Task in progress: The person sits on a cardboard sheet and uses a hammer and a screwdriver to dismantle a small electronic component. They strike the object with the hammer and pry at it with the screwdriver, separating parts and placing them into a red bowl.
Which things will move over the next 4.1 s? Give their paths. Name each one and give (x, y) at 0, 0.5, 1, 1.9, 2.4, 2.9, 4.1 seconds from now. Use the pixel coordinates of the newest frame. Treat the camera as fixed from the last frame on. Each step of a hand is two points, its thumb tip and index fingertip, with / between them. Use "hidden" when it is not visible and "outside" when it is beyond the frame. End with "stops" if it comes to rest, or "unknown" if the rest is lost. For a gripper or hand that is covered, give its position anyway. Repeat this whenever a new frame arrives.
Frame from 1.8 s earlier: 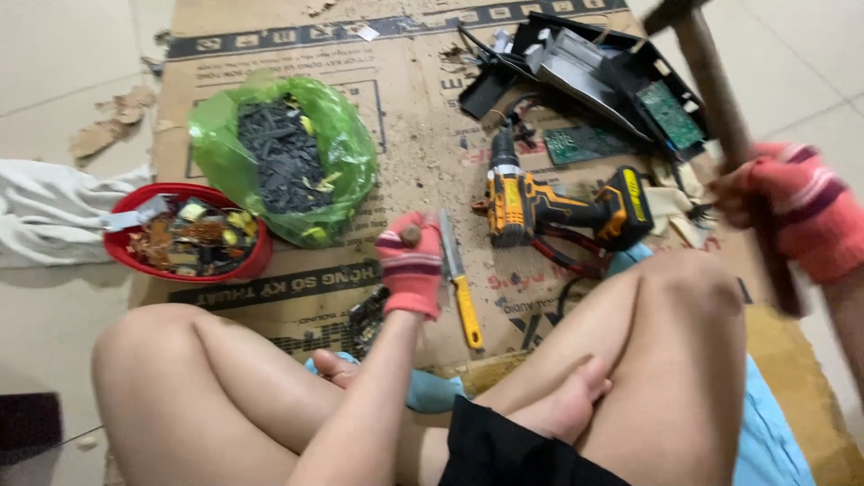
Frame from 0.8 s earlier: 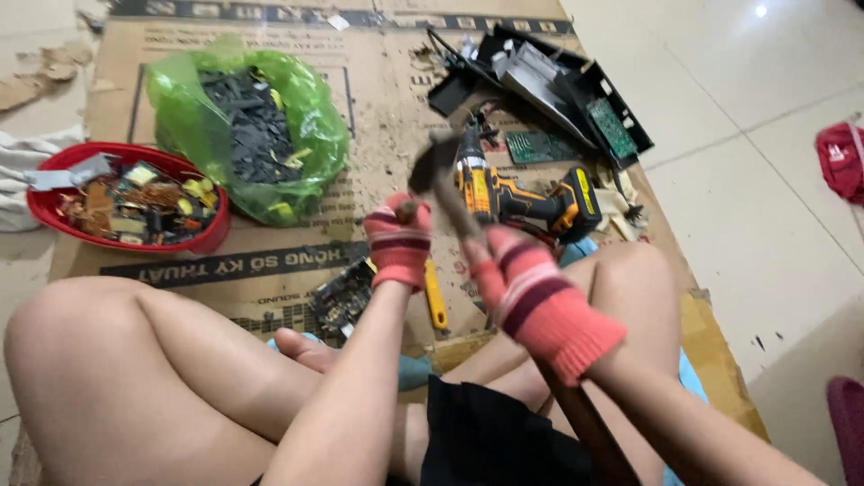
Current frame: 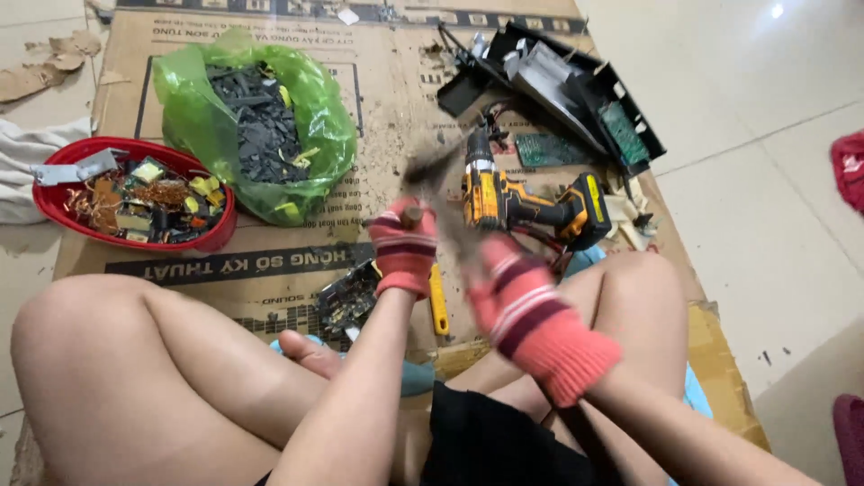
wooden-handled hammer: (486, 277) (504, 234) (495, 276) (506, 282) (497, 279) (517, 221) (565, 219)
wooden-handled screwdriver: (410, 220) (408, 223) (413, 226) (409, 234) (408, 233) (402, 236) (389, 244)
left hand: (419, 206)/(419, 217) (422, 213)/(421, 226) (432, 209)/(419, 232) (421, 222)/(426, 236) (423, 224)/(426, 236) (418, 222)/(422, 232) (377, 316)/(325, 254)
right hand: (484, 279)/(475, 277) (479, 230)/(476, 240) (457, 270)/(475, 269) (470, 286)/(488, 281) (496, 294)/(479, 260) (494, 216)/(492, 240) (451, 200)/(432, 166)

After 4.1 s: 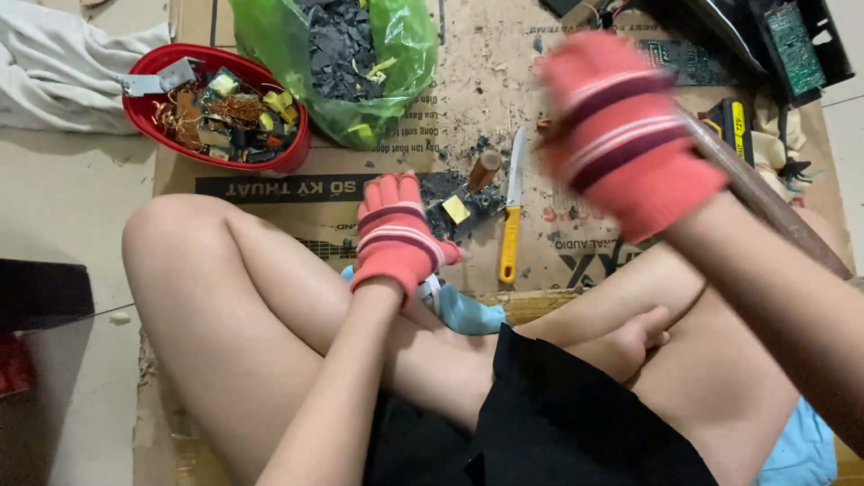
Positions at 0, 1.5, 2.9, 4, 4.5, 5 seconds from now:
wooden-handled screwdriver: (479, 177) (506, 197) (510, 240) (508, 236) (510, 234) (520, 220)
small black circuit board with yellow transformer: (443, 223) (439, 205) (465, 204) (455, 198) stops
left hand: (458, 253)/(410, 182) (468, 239)/(431, 160) (474, 243)/(438, 170) (472, 238)/(445, 173) (475, 237)/(438, 173) (471, 241)/(433, 183)
right hand: (564, 130)/(547, 84) (509, 194)/(520, 204) (508, 233)/(511, 239) (502, 230)/(507, 235) (516, 236)/(507, 245) (523, 221)/(519, 216)

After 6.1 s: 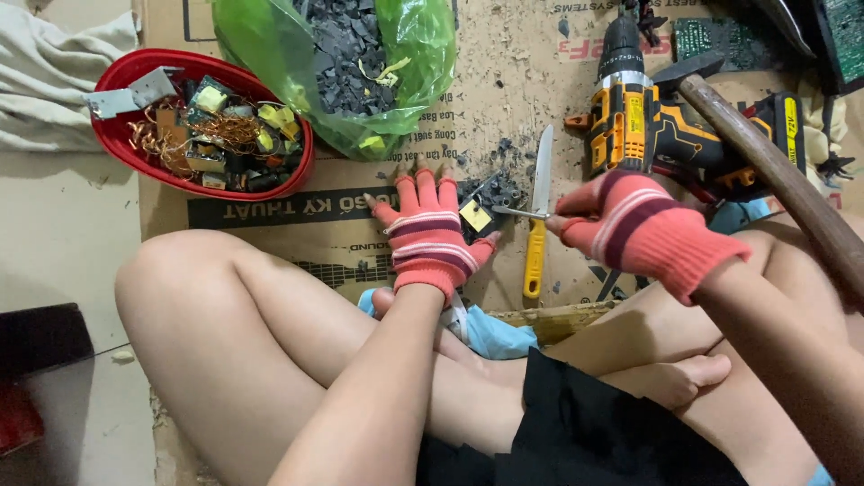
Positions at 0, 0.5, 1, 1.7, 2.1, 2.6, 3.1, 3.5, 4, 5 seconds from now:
wooden-handled screwdriver: (553, 217) (547, 217) (529, 213) (524, 206) (530, 197) (540, 209) (543, 208) (538, 195) (534, 189) (496, 211)
right hand: (558, 230)/(555, 225) (563, 230)/(559, 222) (538, 236)/(547, 238) (527, 223)/(520, 217) (526, 209)/(522, 195) (555, 214)/(545, 203) (553, 193)/(553, 206) (546, 174)/(556, 191) (549, 161)/(559, 187) (500, 212)/(510, 210)

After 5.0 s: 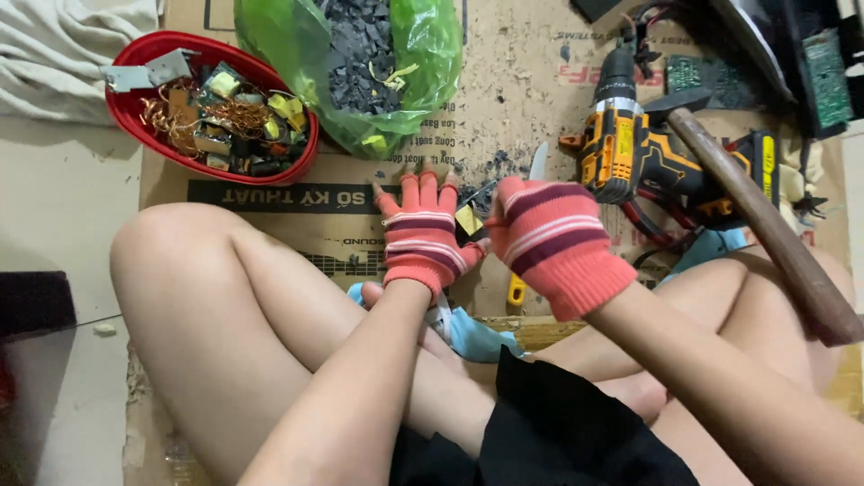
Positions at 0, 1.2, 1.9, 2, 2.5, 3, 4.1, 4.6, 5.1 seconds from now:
wooden-handled hammer: (745, 203) (745, 203) (745, 203) (733, 222) (805, 171) (661, 229) (717, 202) (636, 276) (746, 213)
wooden-handled screwdriver: (491, 223) (494, 176) (510, 194) (514, 196) (526, 199) (526, 195) (523, 189) stops
small black circuit board with yellow transformer: (463, 225) (434, 267) stops
left hand: (478, 246)/(447, 179) (537, 156)/(520, 162) (544, 179)/(546, 189) (549, 174)/(549, 186) (554, 178)/(545, 207) (552, 184)/(546, 207) (540, 177)/(542, 198) (535, 175)/(538, 194) (535, 182)/(538, 195)
right hand: (495, 224)/(505, 223) (734, 261)/(658, 256) (721, 247)/(710, 240) (725, 234)/(722, 223) (799, 215)/(824, 226) (698, 304)/(686, 301) (743, 271)/(726, 260) (615, 320)/(628, 295) (749, 260)/(727, 271)

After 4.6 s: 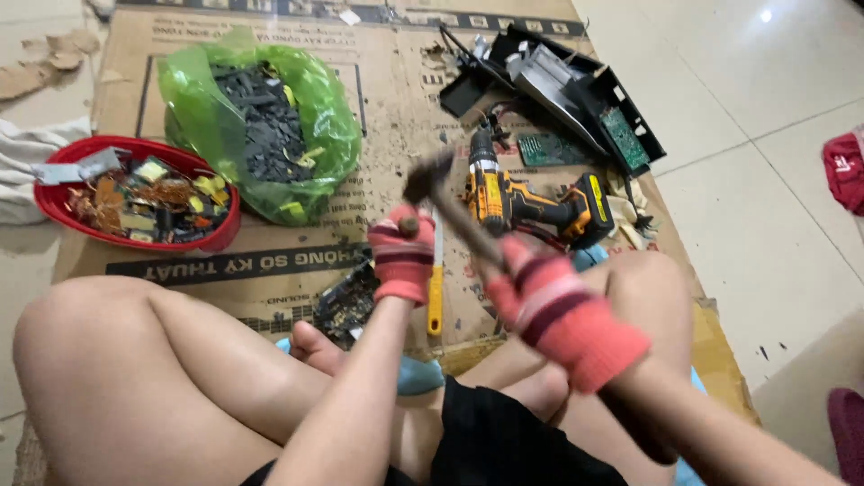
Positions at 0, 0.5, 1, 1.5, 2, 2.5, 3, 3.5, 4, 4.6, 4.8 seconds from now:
wooden-handled hammer: (506, 270) (544, 194) (499, 260) (514, 216) (583, 173) (564, 228) stops
wooden-handled screwdriver: (408, 228) (407, 222) (405, 228) (404, 224) (403, 227) (415, 250) (426, 274) (425, 291) (418, 292) (513, 293) (516, 283)
small black circuit board with yellow transformer: (346, 301) (346, 301) (346, 301) (346, 301) (346, 301) (358, 287) (370, 274) (364, 277) (364, 272) (379, 275) (382, 263)
left hand: (422, 212)/(426, 226) (420, 214)/(424, 223) (424, 209)/(427, 219) (421, 210)/(424, 223) (429, 240)/(410, 222) (379, 286)/(339, 244) (393, 284)/(349, 228) (390, 288)/(349, 227) (390, 286)/(356, 235) (405, 291)/(378, 251) (392, 232)/(357, 251)
right hand: (478, 283)/(486, 266) (517, 195)/(521, 215) (472, 263)/(472, 263) (509, 236)/(494, 217) (560, 180)/(580, 181) (378, 256)/(359, 211) (425, 285)/(446, 288) (420, 302)/(413, 313) (412, 294)/(423, 304) (503, 286)/(496, 296) (505, 284)/(501, 287)

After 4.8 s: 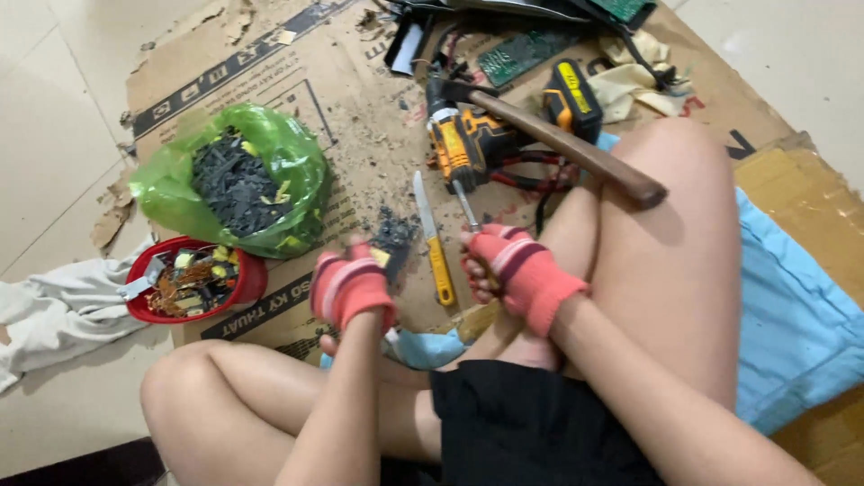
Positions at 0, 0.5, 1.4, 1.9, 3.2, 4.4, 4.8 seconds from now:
wooden-handled screwdriver: (478, 235) (455, 241) (460, 251) (453, 246) (474, 237) (458, 251) (463, 245)
small black circuit board with yellow transformer: (379, 263) (384, 251) (378, 252) (374, 254) (362, 272) (368, 275) (371, 273)
left hand: (365, 237)/(353, 263) (374, 249)/(352, 272) (376, 262)/(355, 256) (376, 273)/(344, 251) (357, 279)/(340, 266) (357, 270)/(341, 264) (391, 278)/(353, 257)
right hand: (465, 241)/(463, 246) (448, 251)/(445, 259) (447, 256)/(448, 264) (443, 236)/(432, 261) (461, 219)/(435, 233) (450, 234)/(425, 253) (448, 228)/(422, 242)

